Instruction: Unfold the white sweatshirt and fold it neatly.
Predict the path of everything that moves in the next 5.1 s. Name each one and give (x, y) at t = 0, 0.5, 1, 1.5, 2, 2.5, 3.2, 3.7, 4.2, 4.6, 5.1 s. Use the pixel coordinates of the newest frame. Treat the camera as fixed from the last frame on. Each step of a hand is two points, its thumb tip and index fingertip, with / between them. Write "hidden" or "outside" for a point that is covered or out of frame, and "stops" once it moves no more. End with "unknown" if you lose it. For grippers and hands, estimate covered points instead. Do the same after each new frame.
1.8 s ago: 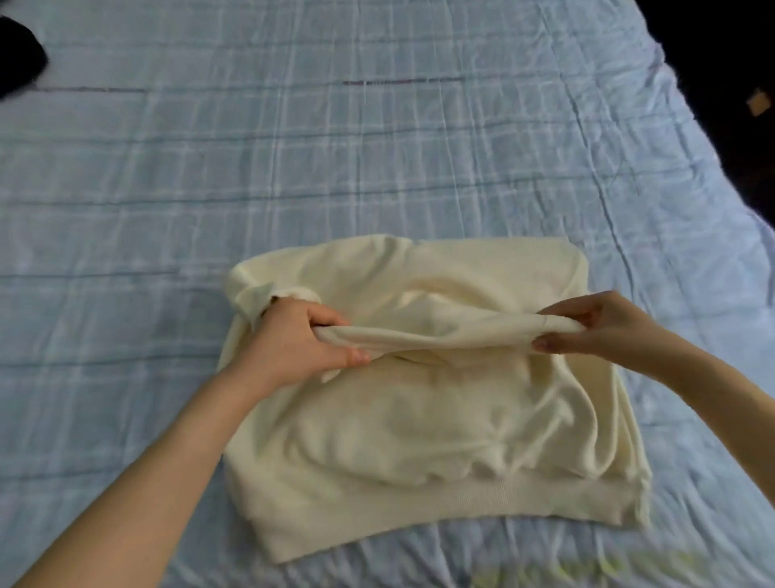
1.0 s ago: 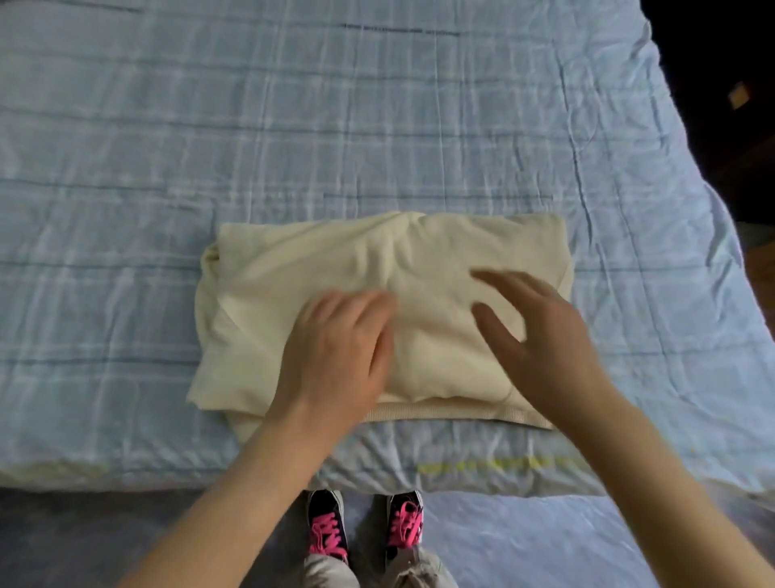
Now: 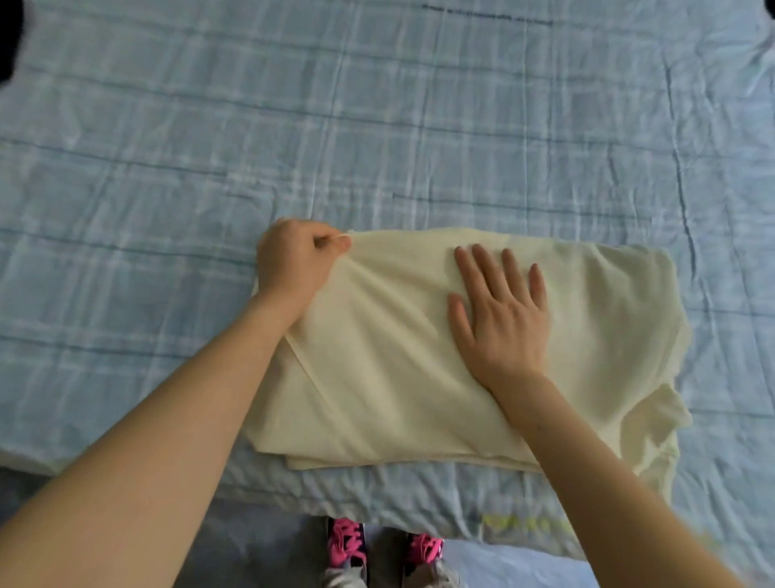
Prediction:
white sweatshirt: (460, 349) (456, 337) (463, 344) (463, 344) (463, 344) (463, 344) (529, 344) (547, 335) (562, 336) (586, 355) (586, 355)
left hand: (345, 228)/(338, 232) (298, 201)/(294, 220) (388, 291)/(386, 251) (383, 357)/(380, 307) (406, 369)/(400, 319) (322, 361)/(263, 303) (542, 383)/(553, 239) (645, 398)/(661, 302) (723, 432)/(711, 383) (648, 372)/(647, 328) (535, 349)/(509, 307)
right hand: (459, 293)/(467, 249) (509, 233)/(516, 246) (535, 282)/(531, 251) (561, 351)/(572, 305) (494, 361)/(503, 310) (448, 364)/(449, 312) (632, 369)/(651, 317) (652, 378)/(663, 330) (757, 331)/(745, 292) (636, 300)/(627, 254) (518, 250)/(510, 215)

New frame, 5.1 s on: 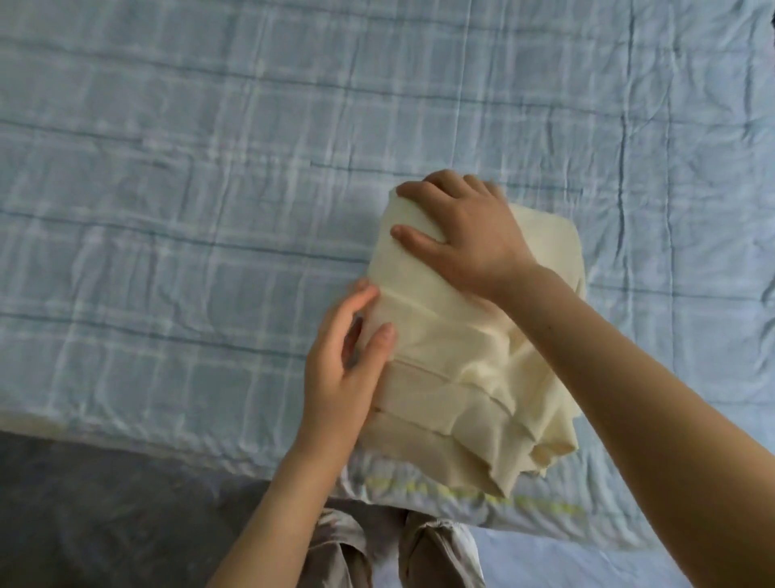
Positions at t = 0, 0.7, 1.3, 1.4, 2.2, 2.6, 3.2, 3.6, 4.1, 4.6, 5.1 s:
white sweatshirt: (470, 337) (465, 335) (471, 334) (468, 334) hidden hidden (740, 41) (733, 44) stops
left hand: (392, 327)/(378, 284) (365, 368)/(368, 358) (437, 336)/(400, 259) (437, 346)/(392, 260) unknown
right hand: (397, 226)/(400, 187) (428, 202)/(427, 176) (515, 338)/(553, 289) (509, 351)/(552, 298) unknown

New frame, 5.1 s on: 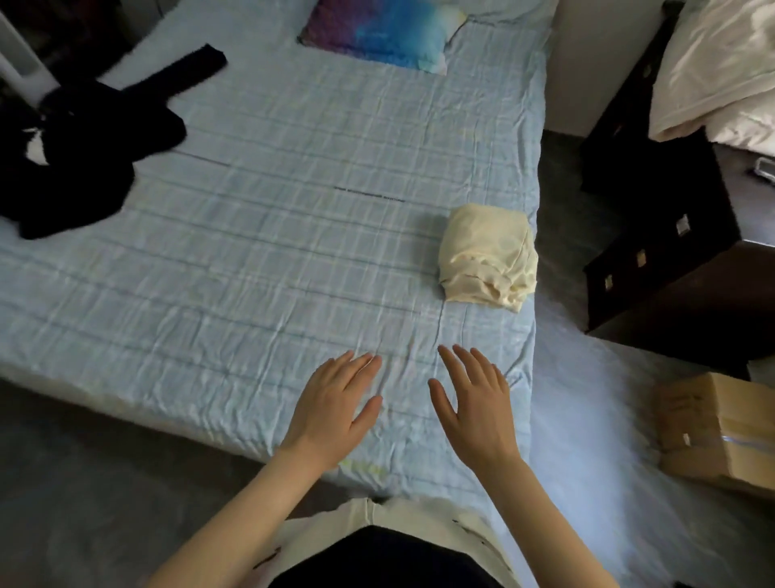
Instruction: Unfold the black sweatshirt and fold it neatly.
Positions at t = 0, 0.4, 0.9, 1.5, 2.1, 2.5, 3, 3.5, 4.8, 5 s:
black sweatshirt with white print: (79, 152) (79, 152) (79, 152) (79, 152) (79, 152) (79, 152) (79, 152) (79, 152) (79, 152) (99, 222)
dark brown garment: (103, 103) (103, 103) (103, 103) (103, 103) (103, 103) (103, 103) (93, 114) (11, 136) (69, 179) (69, 179)
left hand: (378, 396)/(375, 365) (138, 407)/(130, 365) outside outside outside outside (5, 201)/(11, 192) outside (44, 179)/(38, 142) (58, 193)/(56, 161)
right hand: (433, 379)/(442, 349) (205, 370)/(220, 324) outside outside outside outside (31, 204)/(31, 191) outside (61, 173)/(101, 148) (75, 189)/(97, 174)

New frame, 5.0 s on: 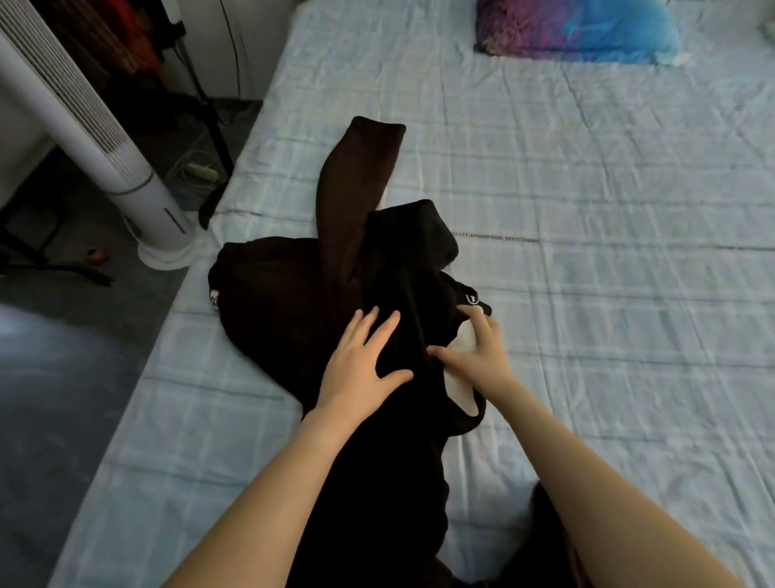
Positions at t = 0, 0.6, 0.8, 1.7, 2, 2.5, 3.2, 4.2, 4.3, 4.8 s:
black sweatshirt with white print: (406, 382) (475, 379) (589, 383) hidden hidden hidden outside outside outside (762, 385)
left hand: (411, 368)/(394, 305) (485, 313)/(462, 243) (676, 254)/(652, 64) unknown
right hand: (429, 351)/(448, 310) (510, 325)/(563, 256) (765, 247)/outside unknown

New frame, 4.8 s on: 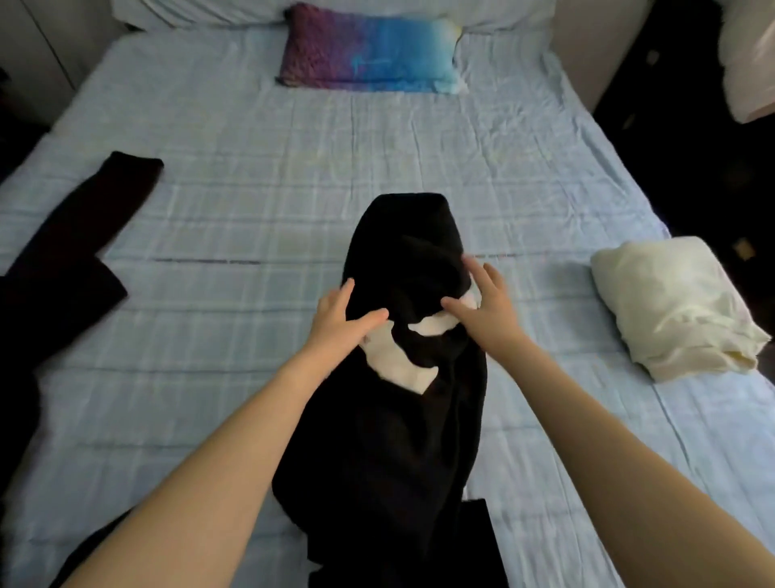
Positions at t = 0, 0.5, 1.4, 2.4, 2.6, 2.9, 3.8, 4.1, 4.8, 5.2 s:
black sweatshirt with white print: (394, 382) (397, 407) (426, 406) (357, 442) (334, 435) (343, 427) (343, 427) (359, 440) (340, 456) (356, 434)
left hand: (386, 313)/(353, 279) (360, 399)/(352, 380) (386, 454)/(376, 418) (134, 556)/(134, 514) outside/(46, 520) (272, 508)/(273, 457) (453, 420)/(450, 389) (445, 392)/(445, 378) (424, 450)/(427, 428) (352, 416)/(342, 381)
right hand: (443, 301)/(460, 257) (417, 463)/(425, 427) (503, 480)/(479, 433) (287, 558)/(278, 511) outside/(203, 533) (358, 485)/(366, 440) (434, 494)/(445, 456) (495, 493)/(490, 482) (443, 415)/(432, 409) (415, 385)/(421, 357)

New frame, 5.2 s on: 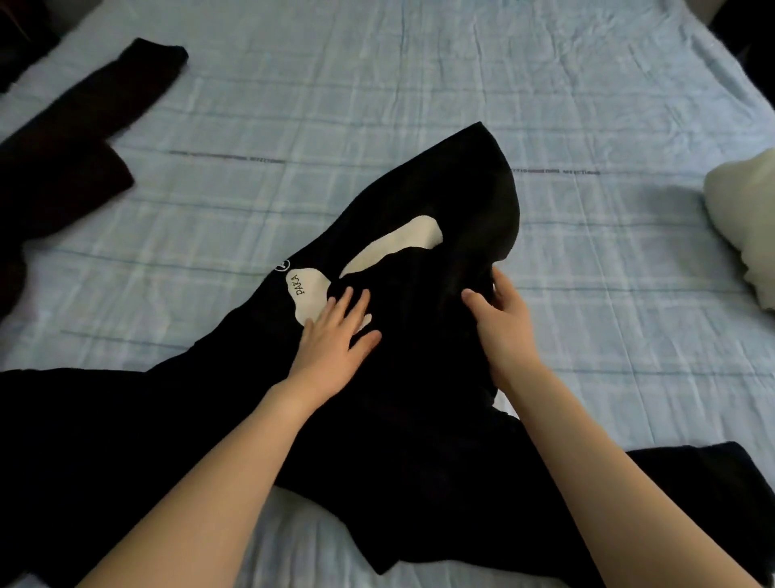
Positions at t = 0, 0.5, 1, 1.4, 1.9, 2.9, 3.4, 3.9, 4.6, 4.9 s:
black sweatshirt with white print: (381, 358) (317, 365) (321, 371) (312, 368) (317, 359) (439, 322) (424, 330) (424, 330) (424, 330) (437, 335)
left hand: (379, 330)/(369, 290) (329, 254)/(323, 204) (354, 269)/(341, 260) (224, 306)/(230, 297) (236, 287)/(233, 263) (587, 241)/(568, 209) (531, 297)/(521, 261) (599, 495)/(596, 446) outside outside/(741, 584)
right hand: (465, 293)/(476, 261) (301, 337)/(282, 303) (374, 340)/(380, 303) (363, 370)/(375, 321) (359, 284)/(354, 299) (698, 292)/(715, 289) (576, 313)/(574, 281) (677, 522)/(665, 483) outside outside

